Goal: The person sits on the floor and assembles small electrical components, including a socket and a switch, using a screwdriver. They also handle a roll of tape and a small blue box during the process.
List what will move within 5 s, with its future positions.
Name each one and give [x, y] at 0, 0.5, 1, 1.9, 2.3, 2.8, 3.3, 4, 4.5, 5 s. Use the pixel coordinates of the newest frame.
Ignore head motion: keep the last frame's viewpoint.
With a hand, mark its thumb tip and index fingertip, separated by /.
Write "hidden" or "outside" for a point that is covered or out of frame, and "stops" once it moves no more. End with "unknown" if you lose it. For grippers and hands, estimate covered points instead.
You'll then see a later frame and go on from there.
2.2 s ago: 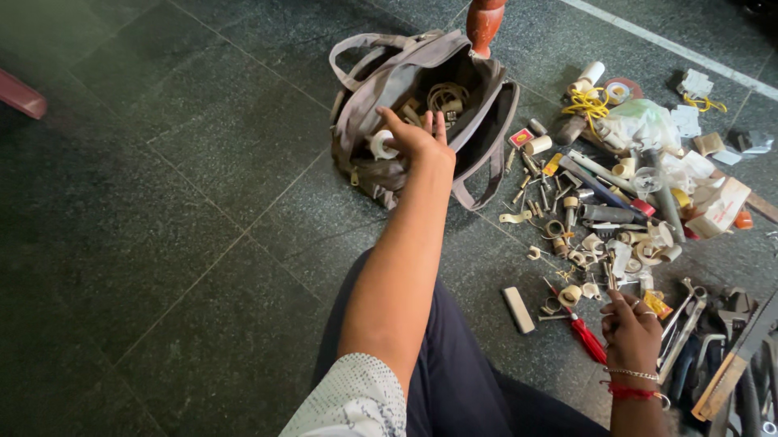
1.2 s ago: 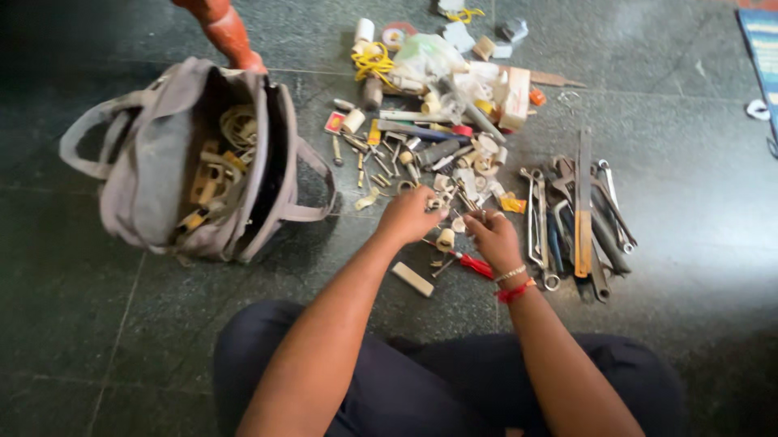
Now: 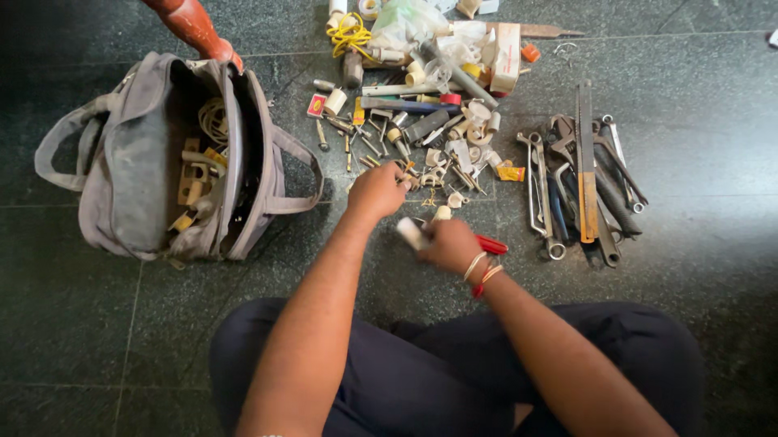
grey and blue screwdriver bit case: [413, 234] [425, 179] [423, 166] [436, 169] [436, 171] [438, 171] [440, 178] [440, 177] [446, 188] [444, 191]
small metal screwdriver bits: [464, 194] [468, 191] [467, 184] [465, 171] [454, 170] hidden hidden hidden hidden hidden
left hand: [411, 186]/[400, 180] [427, 177]/[428, 181] [420, 161]/[425, 165] [429, 159]/[446, 157] [429, 162]/[443, 164] [428, 162]/[440, 167] [434, 168]/[445, 174] [436, 170]/[445, 177] [446, 181]/[451, 187] [444, 182]/[451, 188]
right hand: [421, 253]/[430, 241] [442, 206]/[452, 208] [457, 226]/[459, 213] [471, 183]/[477, 177] [455, 186]/[460, 169] [440, 201]/[450, 172] [447, 196]/[453, 180] [448, 195]/[453, 181] [459, 195]/[467, 150] [464, 194]/[464, 161]

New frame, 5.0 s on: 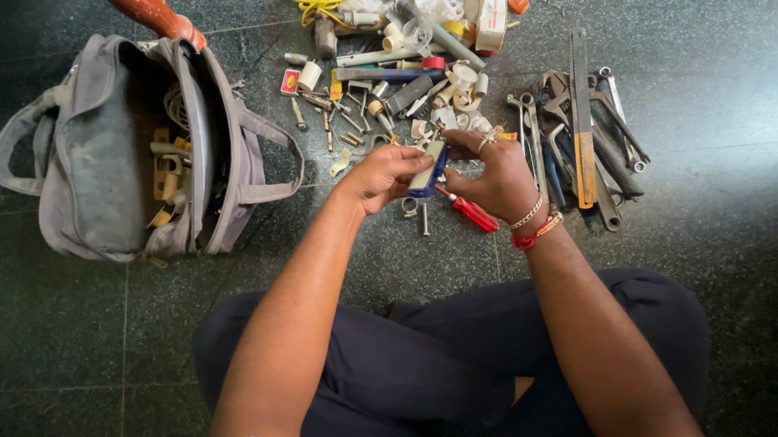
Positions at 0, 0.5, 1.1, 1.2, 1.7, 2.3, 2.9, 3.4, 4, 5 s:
grey and blue screwdriver bit case: [428, 168] [418, 161] [427, 188] [426, 183] [424, 185] [426, 182] [421, 200] [421, 196] [413, 178] [424, 179]
left hand: [428, 158]/[436, 164] [414, 149]/[421, 159] [430, 181]/[445, 176] [428, 175]/[442, 172] [438, 175]/[442, 177] [440, 178]/[438, 175] [448, 166]/[443, 163] [446, 163]/[443, 162] [427, 137]/[432, 137] [441, 146]/[449, 141]
right hand: [449, 169]/[447, 134] [481, 133]/[468, 122] [471, 136]/[461, 138] [473, 134]/[464, 135] [471, 136]/[461, 130] [461, 156]/[464, 161] [455, 162]/[459, 168] [457, 161]/[465, 163] [474, 145]/[477, 143] [478, 134]/[476, 120]

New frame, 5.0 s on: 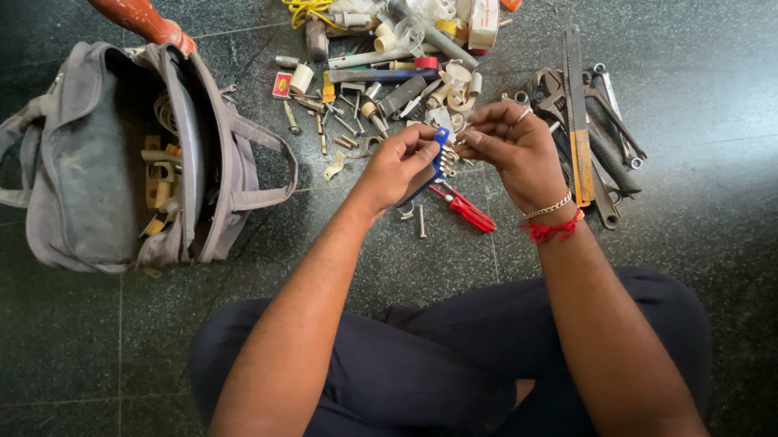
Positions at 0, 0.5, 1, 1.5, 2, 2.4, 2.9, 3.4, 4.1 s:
grey and blue screwdriver bit case: [421, 180] [422, 189] [416, 175] [398, 162] [395, 160] [400, 162] [403, 165] [397, 165] [413, 147]
left hand: [437, 146]/[445, 142] [442, 157]/[449, 158] [420, 148]/[432, 159] [387, 139]/[403, 142] [386, 145]/[392, 142] [386, 144]/[398, 143] [387, 148]/[397, 146] [387, 148]/[385, 144] [409, 145]/[393, 138]
right hand: [474, 134]/[473, 120] [463, 152]/[456, 137] [470, 139]/[468, 125] [418, 184]/[409, 163] [429, 169]/[426, 155] [421, 169]/[424, 157] [419, 173]/[419, 168] [417, 174]/[421, 168] [449, 149]/[458, 136]

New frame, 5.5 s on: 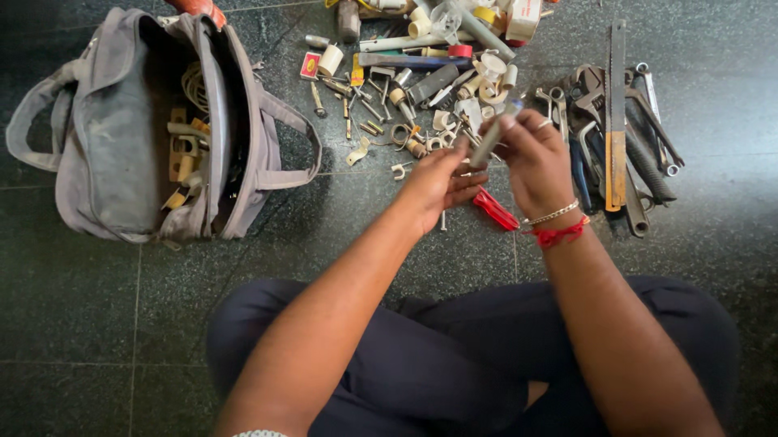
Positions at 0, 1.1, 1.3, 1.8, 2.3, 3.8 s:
grey and blue screwdriver bit case: [491, 137] [543, 138] [542, 136] [553, 129] [544, 135] [541, 140]
left hand: [463, 144]/[472, 156] [447, 200]/[426, 183] [442, 213]/[426, 189] [521, 168]/[505, 166] [522, 428]/[628, 390] [493, 230]/[467, 208]
right hand: [509, 123]/[502, 119] [528, 122]/[536, 116] [528, 123]/[538, 118] [539, 112]/[549, 106] [533, 120]/[539, 115] [525, 126]/[538, 122]

